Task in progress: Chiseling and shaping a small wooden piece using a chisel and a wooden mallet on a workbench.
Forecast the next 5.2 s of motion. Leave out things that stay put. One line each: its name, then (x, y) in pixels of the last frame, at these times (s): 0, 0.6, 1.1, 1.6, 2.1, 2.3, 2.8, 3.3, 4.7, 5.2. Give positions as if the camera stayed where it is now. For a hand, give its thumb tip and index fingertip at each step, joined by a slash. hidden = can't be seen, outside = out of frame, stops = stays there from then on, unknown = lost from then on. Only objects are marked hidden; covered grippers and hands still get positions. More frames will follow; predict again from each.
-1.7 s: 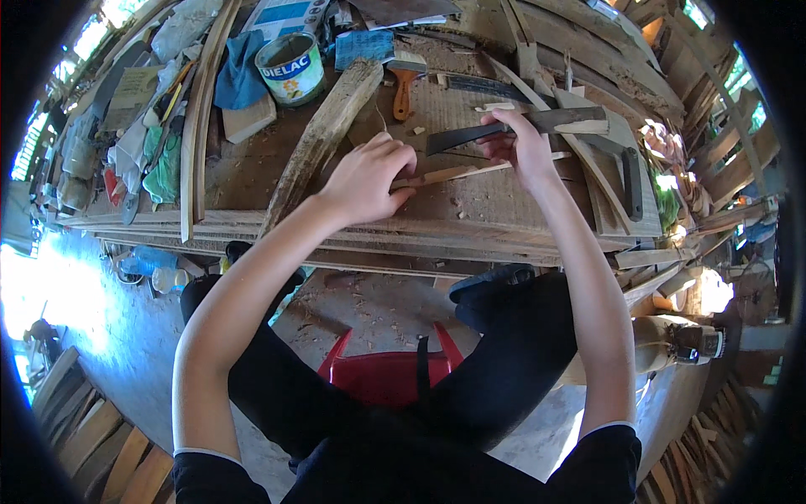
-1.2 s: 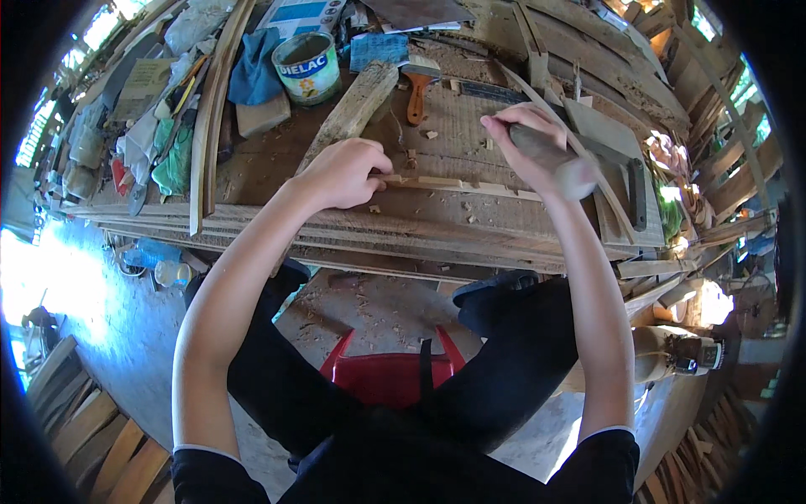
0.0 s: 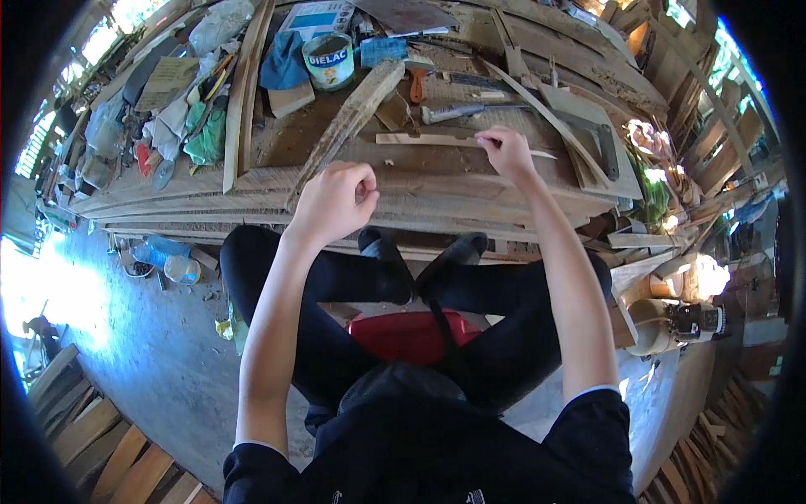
thin notched wooden strip: (466, 142) (465, 148) (471, 147) (469, 134) (465, 146) (465, 154) (465, 157) (466, 163) stops
small folded piece of sandpaper: (393, 111) (393, 111) (399, 93) (442, 160) (418, 142) (421, 139) (412, 138) (403, 140) (406, 139) (411, 137)
left hand: (371, 195)/(364, 193) (425, 174)/(412, 156) (403, 112)/(399, 114) (445, 209)/(425, 157) (431, 165)/(427, 149) (435, 165)/(430, 146) (431, 153)/(421, 143) (416, 156)/(411, 143) (416, 163)/(412, 148) (421, 153)/(415, 131)
right hand: (479, 141)/(476, 139) (481, 152)/(482, 146) (481, 153)/(484, 145) (428, 166)/(432, 156) (453, 154)/(454, 143) (447, 160)/(445, 142) (442, 161)/(447, 153) stops

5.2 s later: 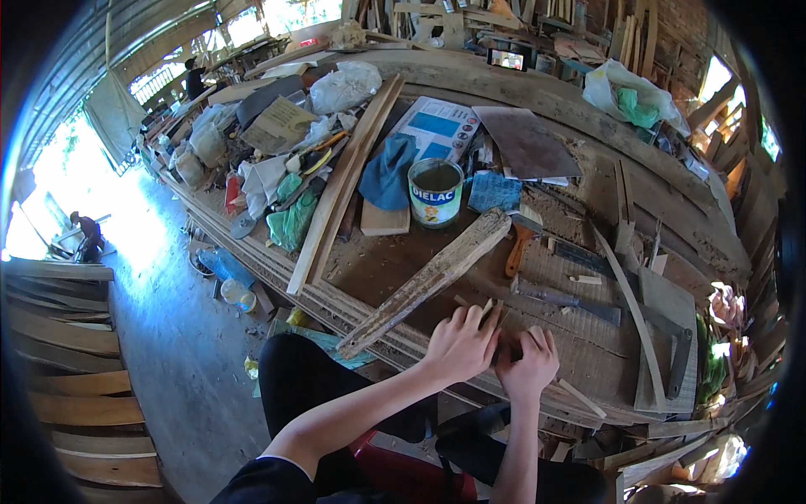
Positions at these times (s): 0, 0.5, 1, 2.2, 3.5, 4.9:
left hand: (496, 332)/(498, 306) (495, 324)/(491, 303) (494, 325)/(488, 307) (482, 337)/(486, 313) (490, 327)/(489, 306) (492, 328)/(486, 320)

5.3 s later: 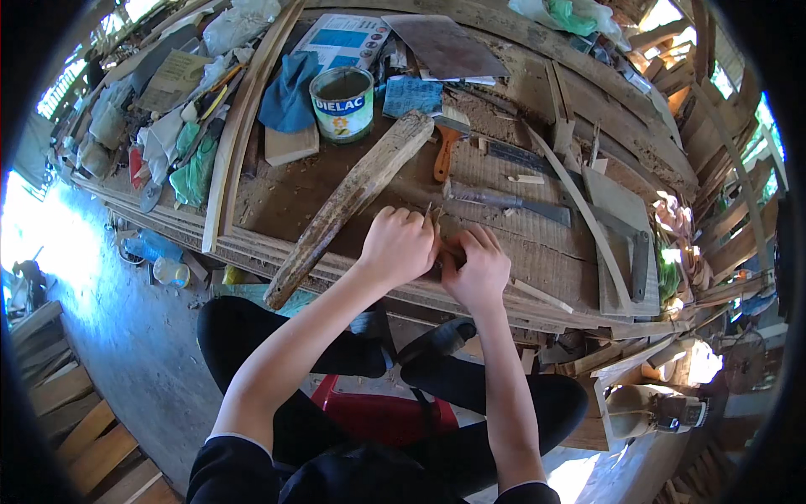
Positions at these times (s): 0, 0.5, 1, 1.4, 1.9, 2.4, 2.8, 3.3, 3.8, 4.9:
small folded piece of sandpaper: (432, 217) (429, 225) (426, 215) (418, 238) (415, 208) (424, 225) (410, 228) (409, 230) (407, 223) (401, 234)
left hand: (433, 240)/(422, 228) (428, 241)/(423, 223) (425, 233)/(418, 222) (419, 250)/(413, 227) (419, 227)/(415, 214) (423, 238)/(417, 225) (402, 245)/(407, 219) (405, 249)/(401, 213) (415, 241)/(414, 215) (410, 251)/(411, 225)

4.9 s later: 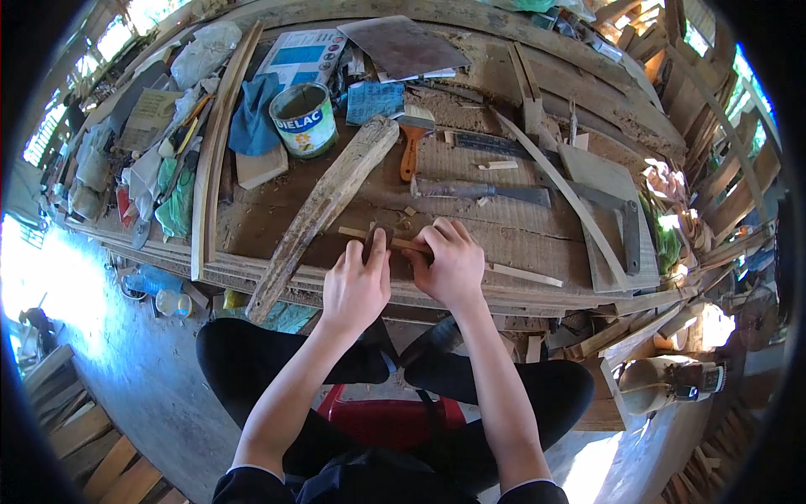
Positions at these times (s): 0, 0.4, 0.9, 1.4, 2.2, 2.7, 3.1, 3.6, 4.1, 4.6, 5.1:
small folded piece of sandpaper: (373, 239) (373, 232) (373, 221) (373, 226) (368, 232) (382, 227) (386, 224) (389, 233) (393, 227) (392, 234) (384, 240)
left hand: (384, 255)/(382, 230) (385, 254)/(382, 227) (384, 243)/(385, 218) (380, 250)/(383, 222) (367, 249)/(360, 207) (395, 248)/(390, 230) (397, 241)/(387, 225) (397, 247)/(385, 254) (402, 242)/(394, 247) (401, 255)/(392, 254) (394, 254)/(388, 265)

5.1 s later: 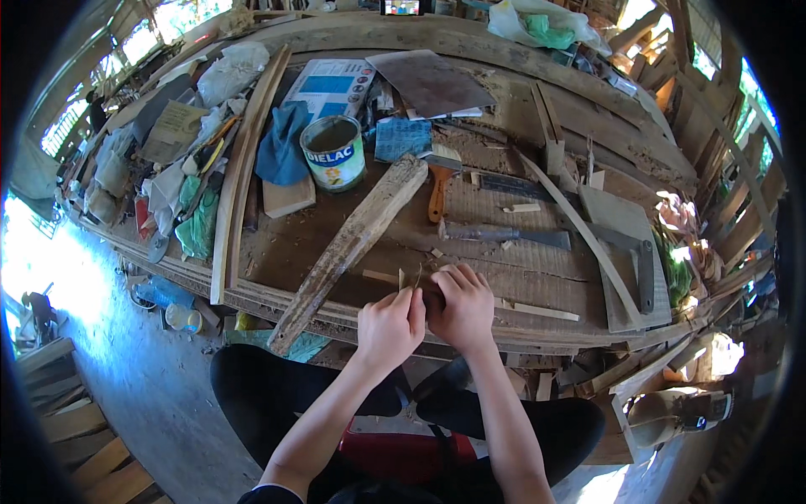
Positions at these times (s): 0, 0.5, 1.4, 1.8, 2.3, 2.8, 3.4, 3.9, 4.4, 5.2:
small folded piece of sandpaper: (409, 280) (409, 273) (414, 269) (406, 273) (404, 281) (403, 276) (401, 283) (398, 291) (414, 273) (411, 276)
left hand: (418, 294)/(411, 304) (414, 293)/(407, 294) (417, 291)/(414, 279) (411, 288)/(407, 286) (410, 293)/(407, 289) (407, 296)/(400, 299) (410, 295)/(401, 303) (412, 303)/(401, 312) (422, 292)/(409, 302) (421, 290)/(407, 301)

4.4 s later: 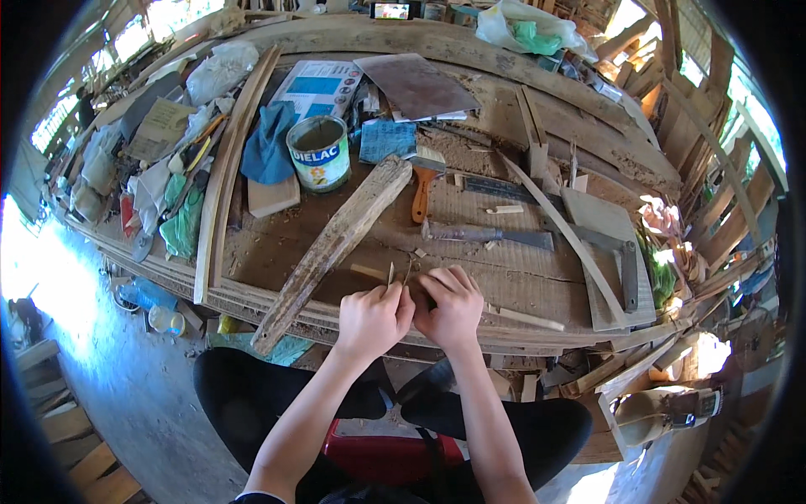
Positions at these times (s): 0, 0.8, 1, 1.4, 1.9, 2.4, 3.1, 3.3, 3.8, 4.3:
small folded piece of sandpaper: (399, 273) (397, 276) (399, 267) (395, 265) (356, 305) (392, 269) (401, 281) (397, 271) (387, 262) (389, 275)
left hand: (407, 293)/(395, 302) (406, 290)/(393, 301) (409, 286)/(395, 299) (403, 282)/(394, 293) (359, 323)/(350, 340) (399, 287)/(392, 270) (404, 295)/(393, 287) (404, 290)/(390, 301) (397, 280)/(384, 292) (398, 285)/(385, 295)

